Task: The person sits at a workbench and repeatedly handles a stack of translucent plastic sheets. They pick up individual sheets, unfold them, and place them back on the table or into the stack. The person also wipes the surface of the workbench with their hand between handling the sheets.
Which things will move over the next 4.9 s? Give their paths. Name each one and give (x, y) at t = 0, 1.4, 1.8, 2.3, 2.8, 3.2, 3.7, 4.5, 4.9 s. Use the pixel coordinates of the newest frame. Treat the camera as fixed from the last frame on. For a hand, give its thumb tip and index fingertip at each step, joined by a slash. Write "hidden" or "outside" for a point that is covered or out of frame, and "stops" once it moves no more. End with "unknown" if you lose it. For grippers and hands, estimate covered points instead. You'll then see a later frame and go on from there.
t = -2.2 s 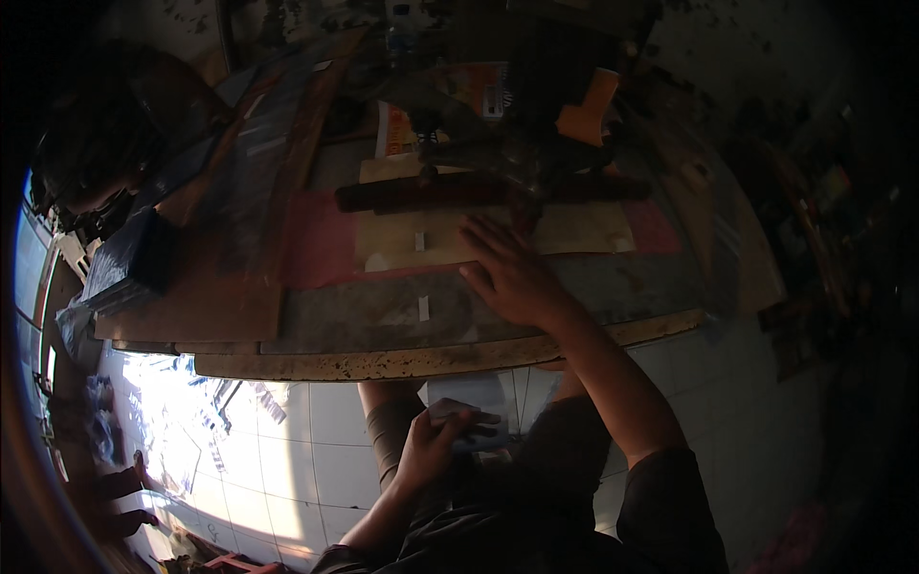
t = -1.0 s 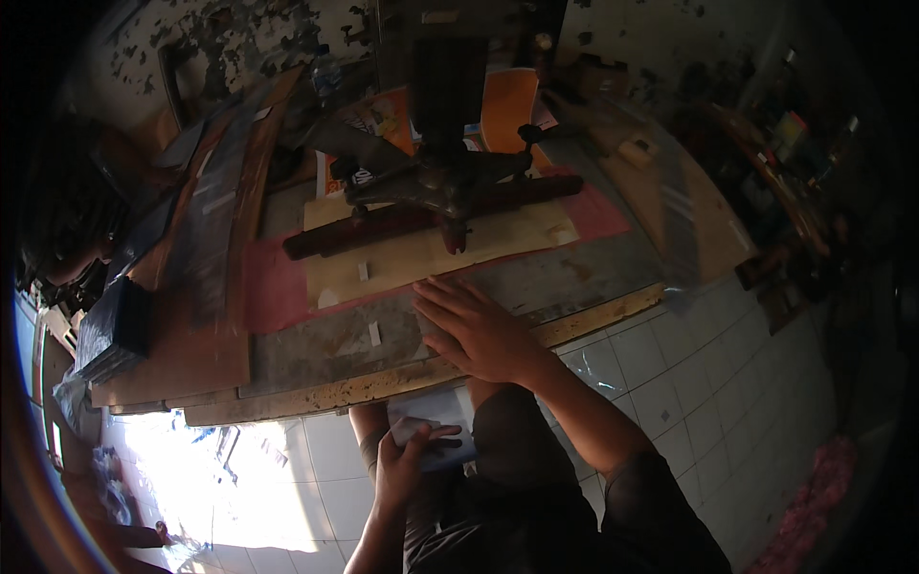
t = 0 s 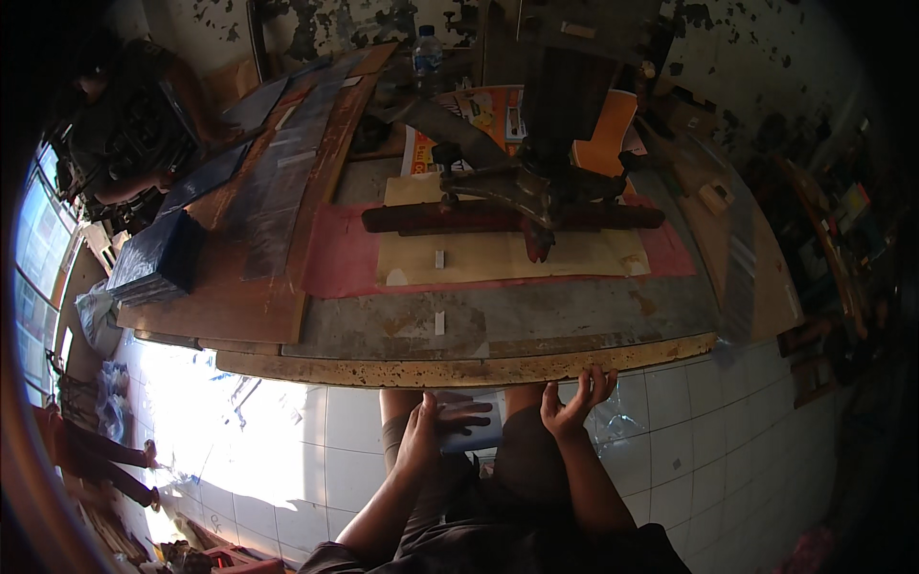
stack of long translucent plastic sheets: (467, 420) (462, 414) (465, 409) (468, 411) (470, 407) (477, 414) (510, 422) (526, 442) (527, 451)
small clear plastic sheet: hidden hidden hidden hidden hidden hidden (518, 328) (525, 336) (529, 360)
left hand: (423, 393)/(459, 398) (416, 382)/(457, 387) (416, 380)/(440, 376) (416, 379)/(426, 370) (425, 382)/(426, 354) (432, 398)/(479, 403) (490, 420)/(509, 429) (526, 457)/(528, 456) (517, 471)/(525, 468)
right hand: (550, 385)/(585, 372) (547, 387)/(588, 376) (550, 388)/(585, 372) (542, 335)/(551, 301) (485, 322)/(501, 268) (506, 372)/(519, 319) (529, 355)/(544, 317) (550, 364)/(548, 336) (577, 378)/(570, 345)

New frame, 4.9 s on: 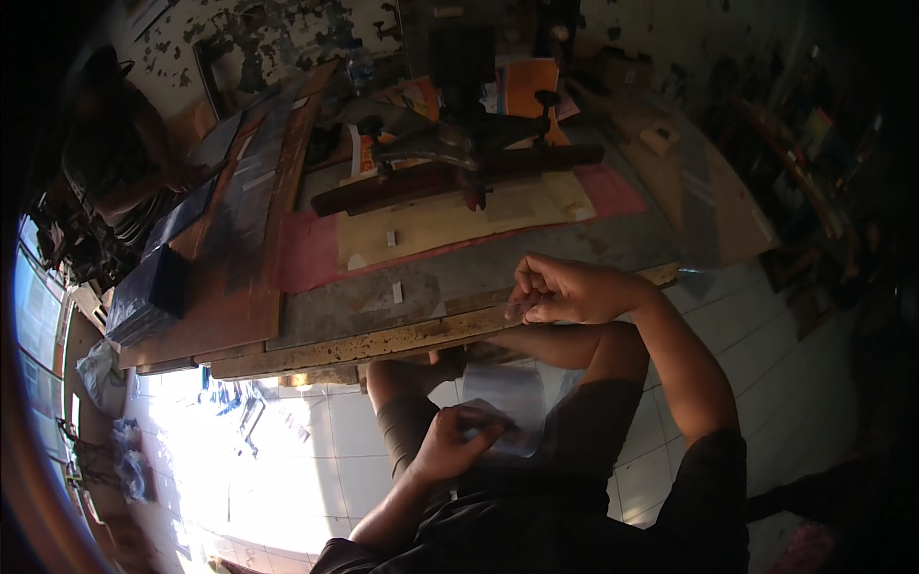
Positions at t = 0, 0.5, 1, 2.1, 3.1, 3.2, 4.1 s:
stack of long translucent plastic sheets: (504, 406) (514, 383) (516, 405) (501, 381) (489, 373) (491, 371) (470, 366)
small clear plastic sheet: (478, 310) (494, 283) (507, 311) (507, 158) (542, 468) (627, 485) hidden
left hand: (498, 427)/(506, 424) (513, 393)/(523, 394) (511, 423)/(517, 422) (475, 357)/(488, 363) (441, 366)/(485, 357) (454, 375)/(493, 362) (472, 402)/(479, 367)
right hand: (529, 320)/(517, 290) (535, 272)/(558, 275) (545, 327)/(537, 313) (565, 145)/(559, 128) (561, 465)/(557, 463) (640, 447)/(643, 449) (579, 387)/(555, 396)

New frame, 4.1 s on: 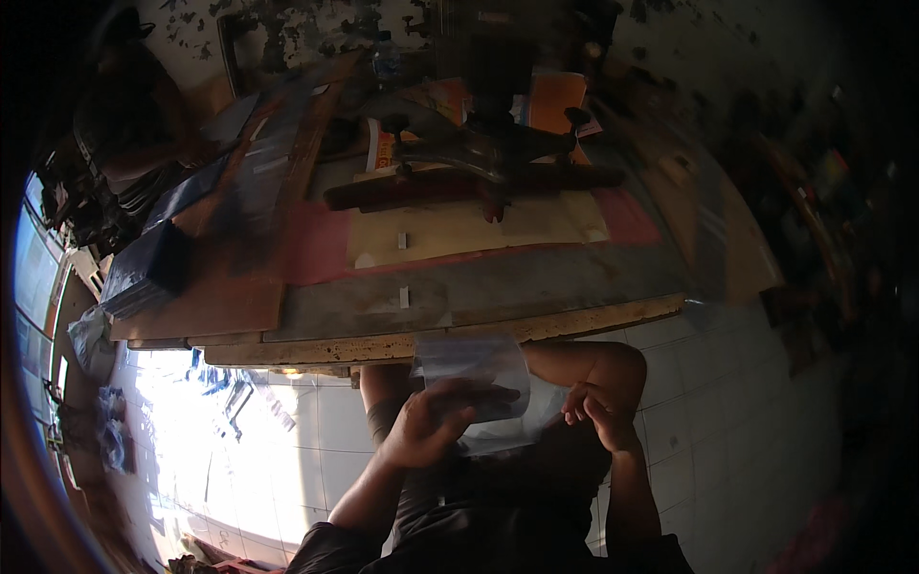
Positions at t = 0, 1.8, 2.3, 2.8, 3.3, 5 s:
stack of long translucent plastic sheets: (474, 379) (568, 378) (564, 378) (564, 376) (562, 382) (466, 418)
left hand: (473, 415)/(483, 381) (504, 451)/(515, 440) (499, 453)/(510, 442) (501, 451)/(513, 440) (500, 450)/(513, 435) (464, 425)/(469, 408)
right hand: (577, 408)/(552, 413) (636, 255)/(655, 231) (626, 245)/(633, 228) (632, 238)/(638, 234) (510, 535)/(506, 526) (448, 279)/(439, 250)

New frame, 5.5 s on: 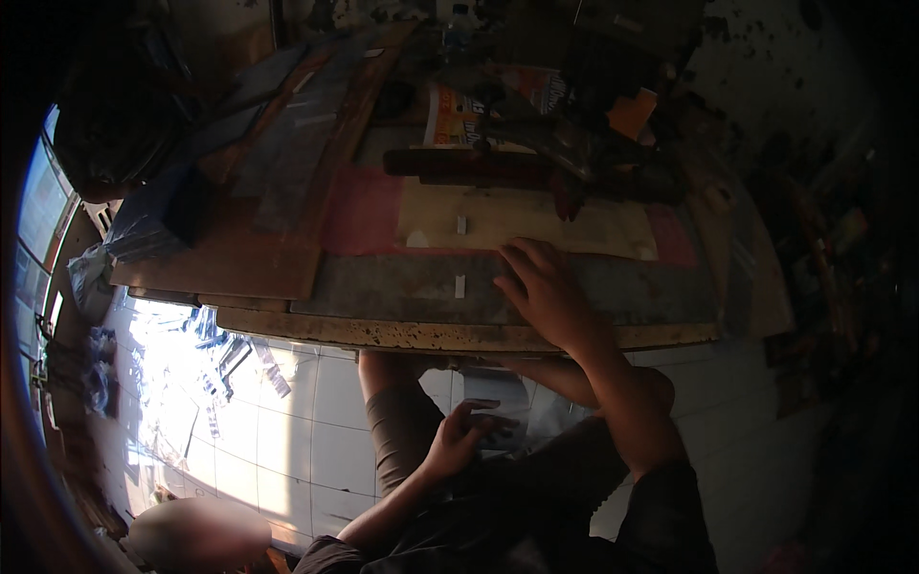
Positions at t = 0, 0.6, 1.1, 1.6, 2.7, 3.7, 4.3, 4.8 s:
right hand: (501, 284)/(505, 248) (506, 287)/(504, 261) (521, 277)/(516, 259) (503, 265)/(508, 237) (492, 262)/(501, 227) (490, 265)/(502, 227) (489, 267)/(501, 227) (498, 297)/(501, 278)

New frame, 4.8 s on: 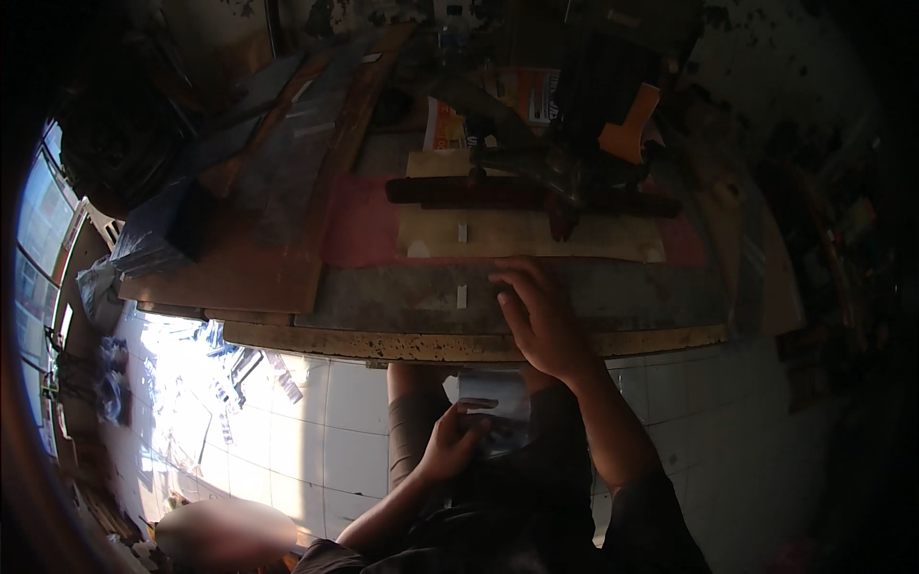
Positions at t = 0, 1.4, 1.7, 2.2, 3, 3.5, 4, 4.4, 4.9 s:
right hand: (499, 308)/(502, 288) (811, 514)/(721, 555) (653, 409)/(624, 398) (585, 358)/(590, 341) (499, 205)/(506, 183) (501, 205)/(506, 193) (511, 238)/(507, 210) (508, 277)/(513, 244) (505, 267)/(512, 232)

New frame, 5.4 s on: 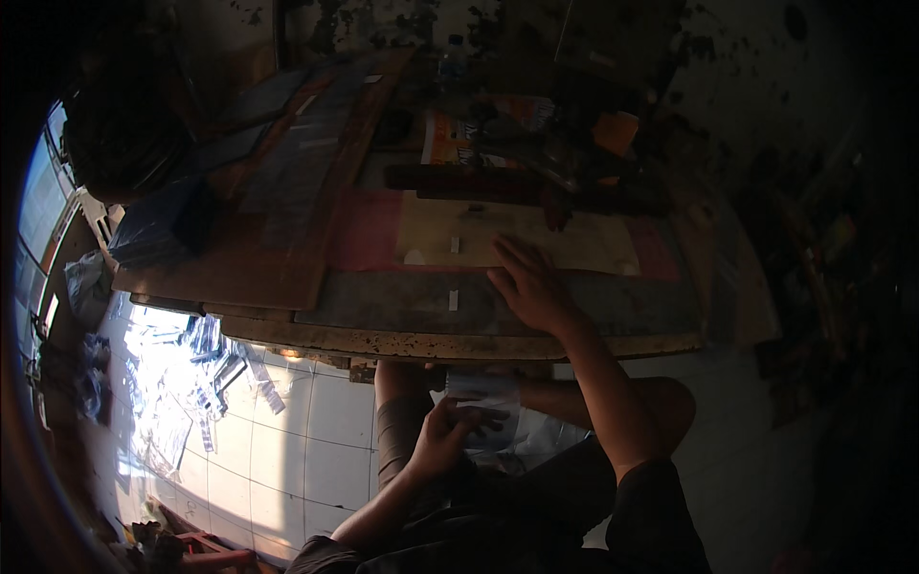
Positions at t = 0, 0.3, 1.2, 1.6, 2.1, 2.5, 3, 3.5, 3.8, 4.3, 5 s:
right hand: (491, 276)/(498, 244) (492, 276)/(499, 244) (491, 278)/(500, 244) (491, 277)/(499, 245) (490, 279)/(498, 245) (490, 280)/(497, 245) (491, 281)/(499, 245) (492, 279)/(499, 243) (491, 279)/(499, 243) (489, 286)/(498, 252) (549, 374)/(573, 353)

